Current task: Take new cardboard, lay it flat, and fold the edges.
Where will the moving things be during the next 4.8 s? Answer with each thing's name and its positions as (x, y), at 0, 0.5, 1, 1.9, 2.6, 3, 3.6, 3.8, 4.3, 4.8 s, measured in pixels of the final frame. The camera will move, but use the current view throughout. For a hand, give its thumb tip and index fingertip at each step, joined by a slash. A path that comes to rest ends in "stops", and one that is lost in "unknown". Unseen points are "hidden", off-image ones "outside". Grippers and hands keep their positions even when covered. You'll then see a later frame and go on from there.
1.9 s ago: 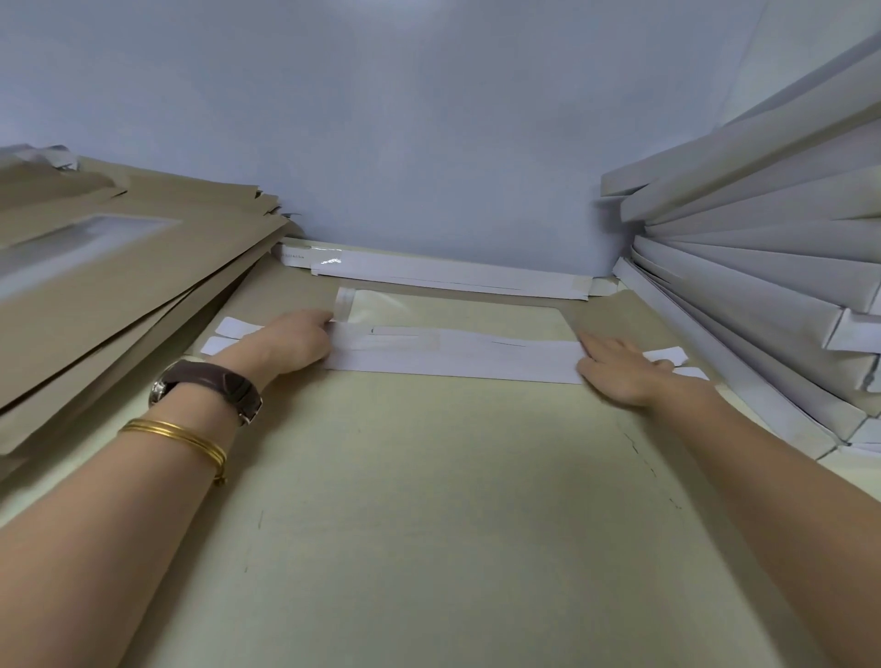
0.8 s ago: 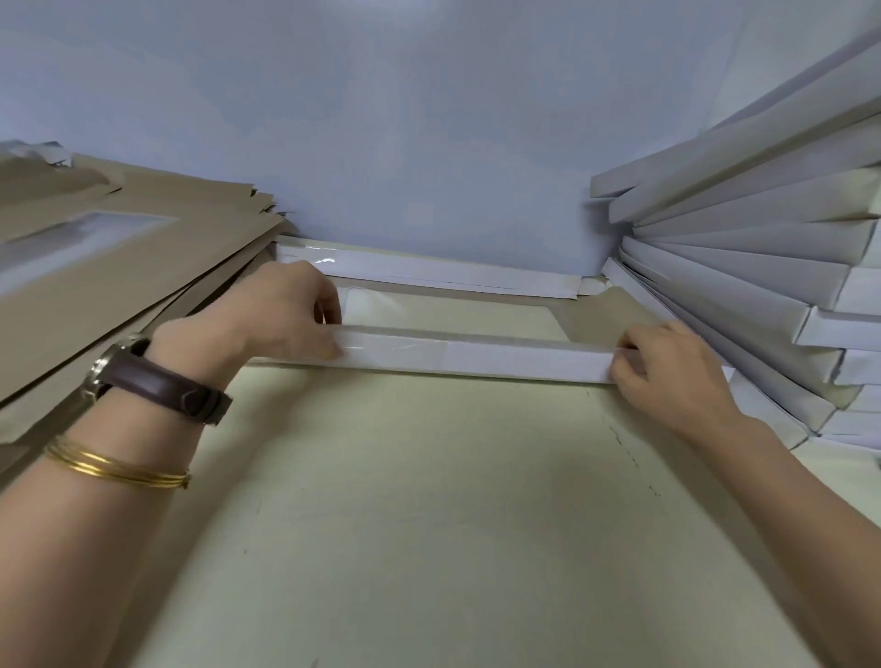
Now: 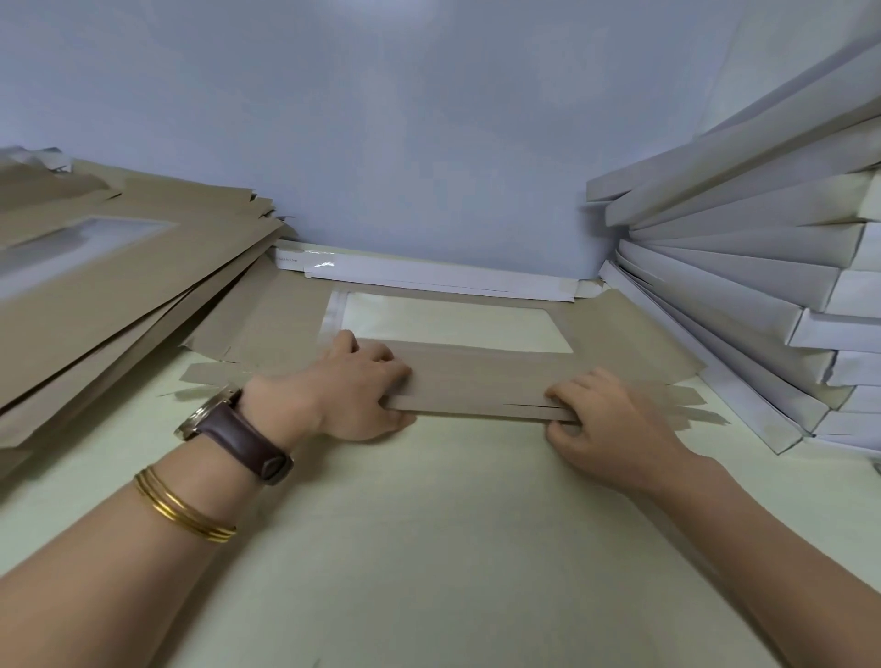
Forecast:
left hand: (415, 412)/(412, 376) (451, 417)/(448, 356) (441, 427)/(432, 364) (377, 419)/(390, 362) (366, 355)/(360, 360) (355, 365)/(401, 335) (431, 398)/(429, 352) (428, 395)/(421, 352) (391, 383)/(390, 346) (358, 372)/(351, 338)
right hand: (554, 421)/(553, 406) (463, 416)/(463, 362) (482, 426)/(492, 368) (571, 425)/(566, 384) (569, 370)/(601, 388) (554, 374)/(540, 342) (417, 387)/(439, 351) (459, 387)/(480, 353) (559, 389)/(576, 362) (600, 387)/(617, 384)

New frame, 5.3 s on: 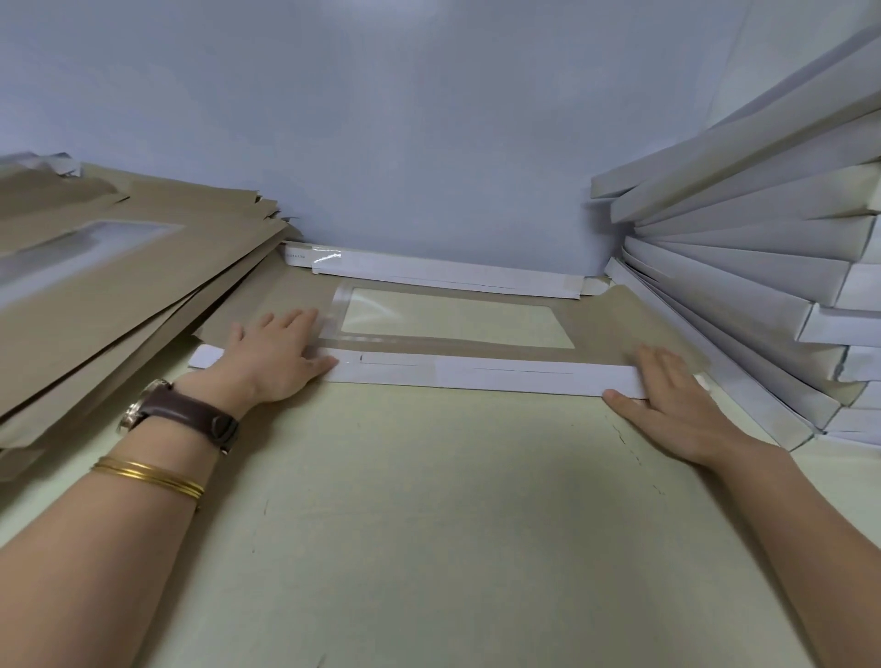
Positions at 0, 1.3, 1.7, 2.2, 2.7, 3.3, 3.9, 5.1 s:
cardboard box blank with window: (454, 321) (450, 326) (451, 328) (453, 327) (452, 328) (452, 329) (456, 328) (474, 338)
left hand: (329, 351)/(317, 306) (375, 343)/(386, 346) (404, 353)/(397, 356) (422, 356)/(416, 328) (354, 353)/(350, 326) (289, 345)/(287, 320) (308, 339)/(304, 341) (493, 394)/(453, 346)
right hand: (606, 391)/(632, 353) (554, 360)/(552, 377) (468, 371)/(471, 342) (427, 373)/(432, 344) (554, 382)/(548, 355) (619, 384)/(608, 360) (619, 391)/(607, 365) (548, 385)/(557, 407)

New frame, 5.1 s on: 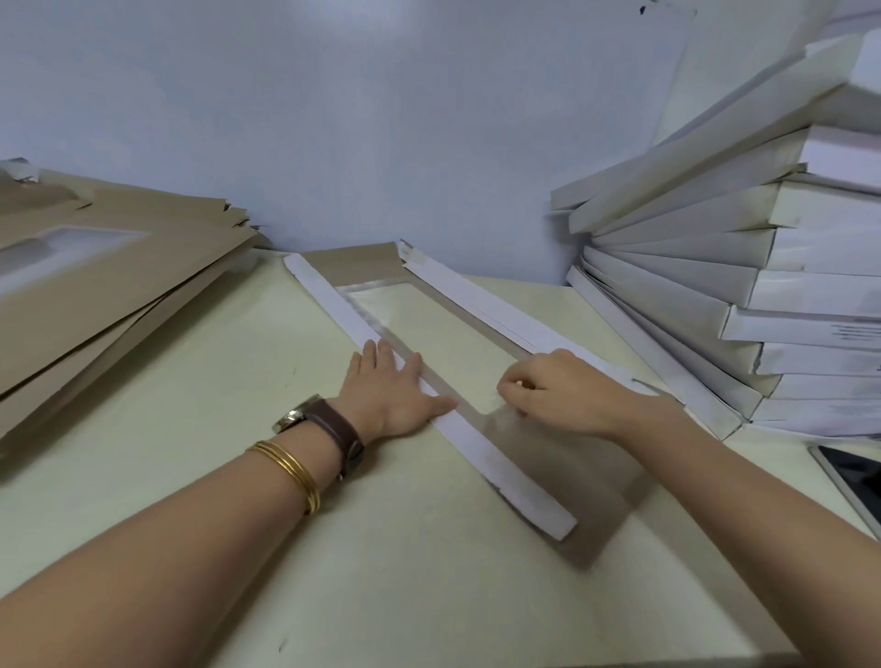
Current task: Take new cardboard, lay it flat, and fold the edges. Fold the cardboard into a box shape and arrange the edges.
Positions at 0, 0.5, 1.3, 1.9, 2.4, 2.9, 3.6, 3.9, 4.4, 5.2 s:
left hand: (456, 395)/(419, 350) (395, 372)/(398, 345) (341, 384)/(377, 385) (339, 406)/(373, 398) (312, 386)/(353, 385) (299, 426)/(350, 413) (357, 455)/(353, 438) (363, 403)/(371, 387) (403, 418)/(429, 358) (419, 414)/(402, 369)
right hand: (505, 384)/(514, 405) (477, 413)/(475, 374) (475, 406)/(472, 375) (543, 433)/(520, 417) (562, 428)/(549, 428) (596, 433)/(573, 439) (550, 458)/(548, 451) (548, 415)/(544, 389) (496, 415)/(491, 365) (440, 433)/(463, 385)

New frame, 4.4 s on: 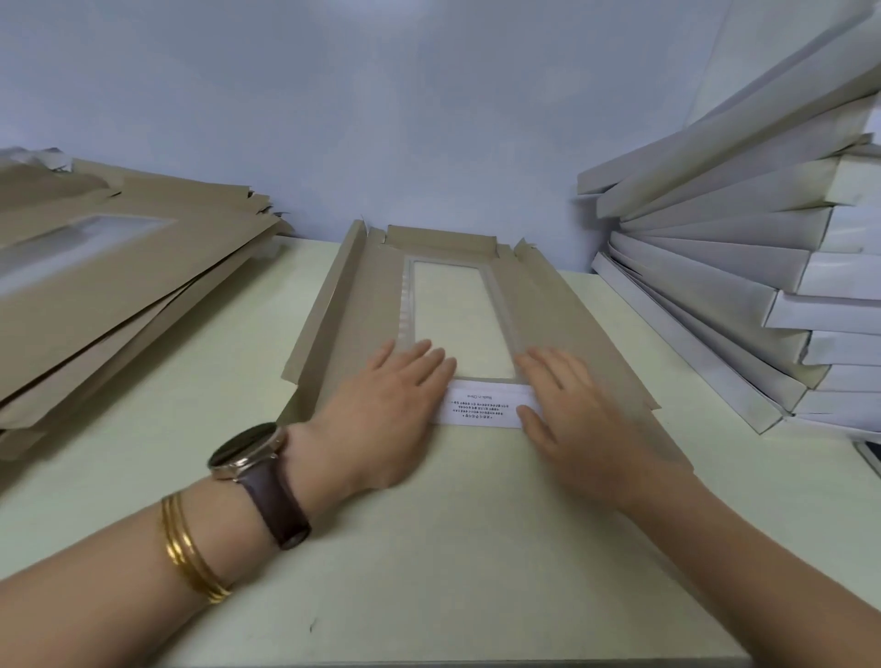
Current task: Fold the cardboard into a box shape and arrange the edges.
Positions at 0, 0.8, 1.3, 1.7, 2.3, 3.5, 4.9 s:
left hand: (427, 404)/(454, 344) (443, 400)/(425, 355) (406, 391)/(380, 349) (401, 385)/(375, 380) (385, 341)/(382, 320) (455, 457)/(459, 397) (401, 446)/(400, 400)
right hand: (522, 402)/(517, 351) (465, 419)/(487, 372) (542, 422)/(561, 376) (550, 400)/(557, 409) (578, 373)/(579, 394) (444, 466)/(460, 396) (562, 458)/(565, 401)

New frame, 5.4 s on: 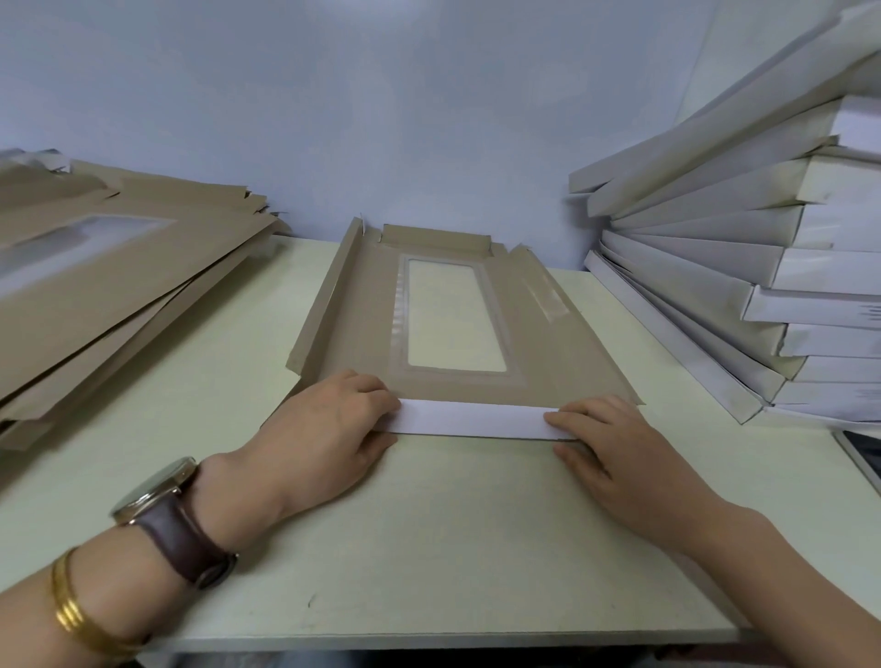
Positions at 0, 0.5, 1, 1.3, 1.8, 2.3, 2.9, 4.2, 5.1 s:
left hand: (400, 420)/(402, 405) (386, 392)/(393, 406) (436, 403)/(437, 351) (454, 411)/(456, 359) (448, 409)/(427, 359) (415, 411)/(388, 359) (410, 408)/(388, 357) (427, 369)/(399, 387) (530, 441)/(477, 371)
right hand: (566, 447)/(552, 423) (555, 408)/(551, 424) (482, 395)/(488, 369) (421, 401)/(441, 364) (476, 413)/(493, 370) (527, 416)/(544, 373) (531, 408)/(546, 379) (557, 379)/(566, 420) (537, 385)/(524, 377)

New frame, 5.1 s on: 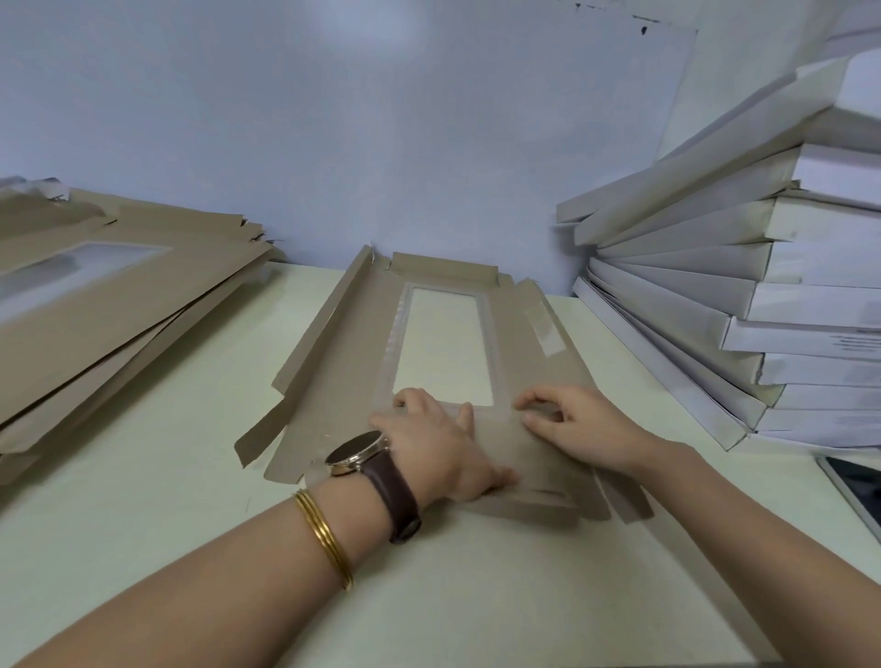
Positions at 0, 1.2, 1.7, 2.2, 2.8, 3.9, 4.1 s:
cardboard box blank with window: (445, 347) (444, 373) (439, 360) (441, 367) (469, 373) (455, 349) (456, 348)
left hand: (519, 470)/(467, 398) (260, 462)/(356, 410) (344, 392)/(365, 387) (435, 394)/(399, 405) (434, 382)/(397, 360) (402, 517)/(434, 426) (400, 475)/(427, 427)
right hand: (526, 412)/(513, 405) (540, 419)/(534, 345) (471, 416)/(521, 385) (435, 412)/(478, 446) (496, 436)/(502, 401) (506, 393)/(497, 387) (554, 493)/(523, 423)

